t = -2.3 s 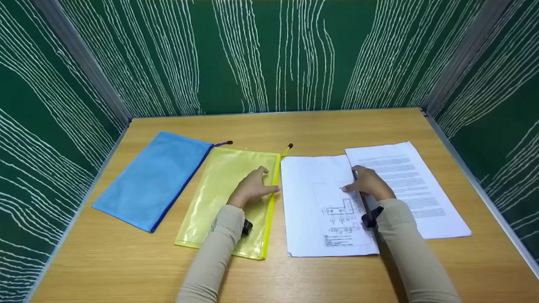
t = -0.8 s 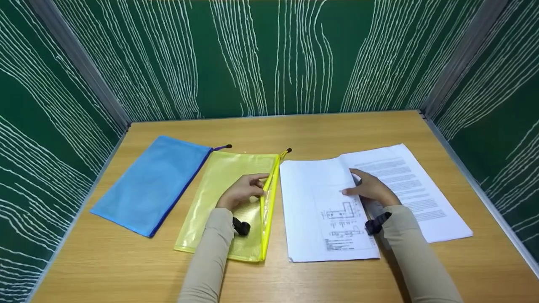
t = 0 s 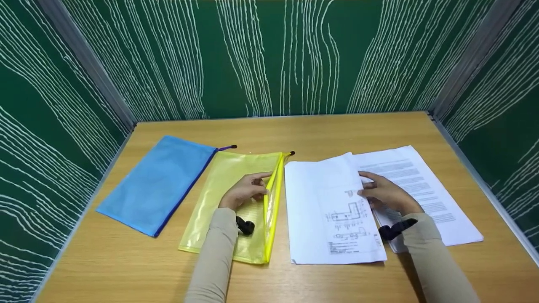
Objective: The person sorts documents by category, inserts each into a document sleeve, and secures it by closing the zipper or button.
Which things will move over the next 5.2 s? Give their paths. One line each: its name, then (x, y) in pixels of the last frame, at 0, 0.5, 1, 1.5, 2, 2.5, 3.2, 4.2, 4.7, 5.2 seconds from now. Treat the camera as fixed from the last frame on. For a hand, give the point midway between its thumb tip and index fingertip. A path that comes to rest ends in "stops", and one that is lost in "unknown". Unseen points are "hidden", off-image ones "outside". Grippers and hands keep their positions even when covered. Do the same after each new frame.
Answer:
white document with technical drawing: (330, 209) (332, 202) (327, 194) (323, 197) (323, 202) (321, 201) (322, 207) (320, 199) stops

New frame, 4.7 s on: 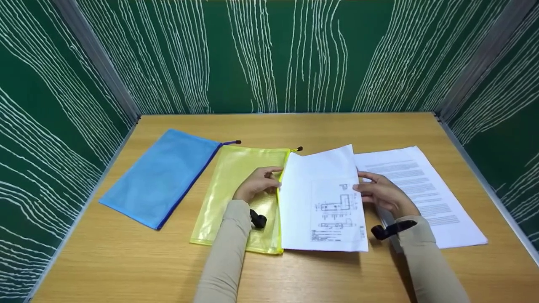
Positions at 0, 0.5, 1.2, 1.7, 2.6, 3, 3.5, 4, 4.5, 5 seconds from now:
white document with technical drawing: (321, 199) (322, 197) (317, 200) (309, 200) (307, 197) (301, 197) (296, 196) (291, 196) (287, 196) (286, 195)
right hand: (363, 179) (366, 177) (359, 179) (352, 178) (352, 179) (345, 179) (340, 178) (334, 179) stops

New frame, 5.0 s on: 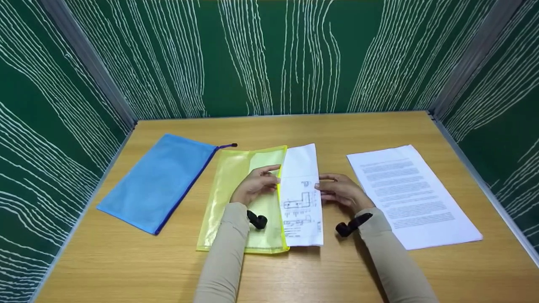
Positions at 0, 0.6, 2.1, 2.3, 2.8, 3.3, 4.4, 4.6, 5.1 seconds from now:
white document with technical drawing: (282, 197) (281, 196) (264, 200) (262, 200) (259, 201) (257, 202) (254, 205) stops
right hand: (326, 180) (325, 181) (309, 183) (307, 183) (304, 184) (300, 185) (293, 186) stops

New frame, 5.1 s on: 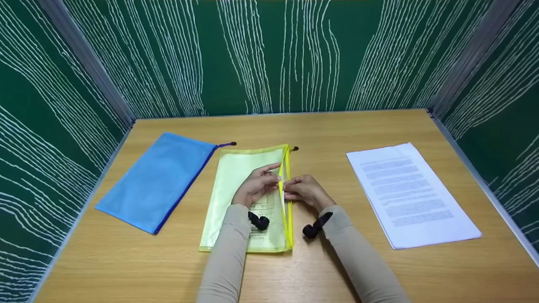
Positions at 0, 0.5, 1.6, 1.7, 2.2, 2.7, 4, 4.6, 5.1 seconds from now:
yellow translucent zipper pouch: (232, 194) (235, 195) (247, 194) (247, 194) (247, 194) (247, 194) (259, 186) stops
white document with technical drawing: (253, 205) (254, 205) (257, 201) (257, 201) (257, 201) (257, 201) (262, 198) stops
left hand: (292, 170) (294, 172) (299, 173) (298, 171) (292, 160) (294, 158) unknown
right hand: (293, 186) (297, 184) (313, 168) (314, 166) (316, 153) (311, 148) (312, 153) (311, 155) (309, 157)

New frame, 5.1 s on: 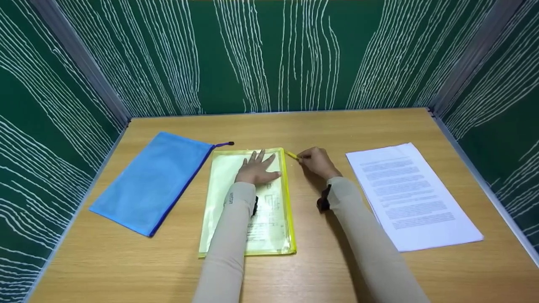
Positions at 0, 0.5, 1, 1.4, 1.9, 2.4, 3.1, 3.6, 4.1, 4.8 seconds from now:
right hand: (309, 158) (309, 160) (309, 161) (310, 163) (311, 167) (313, 171) (316, 179) (319, 183) (321, 186) (325, 192)

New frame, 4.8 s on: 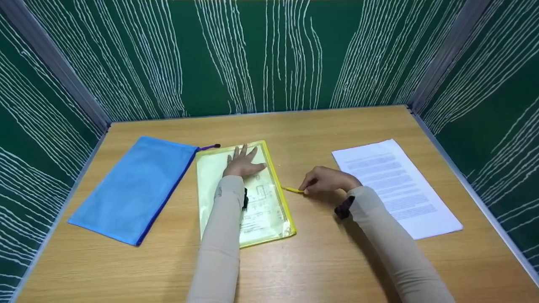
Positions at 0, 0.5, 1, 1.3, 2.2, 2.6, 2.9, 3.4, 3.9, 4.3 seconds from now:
right hand: (313, 190) (321, 195) (328, 202) (332, 206) (345, 218) (345, 219) (344, 219) (344, 220) (342, 215) (333, 208)

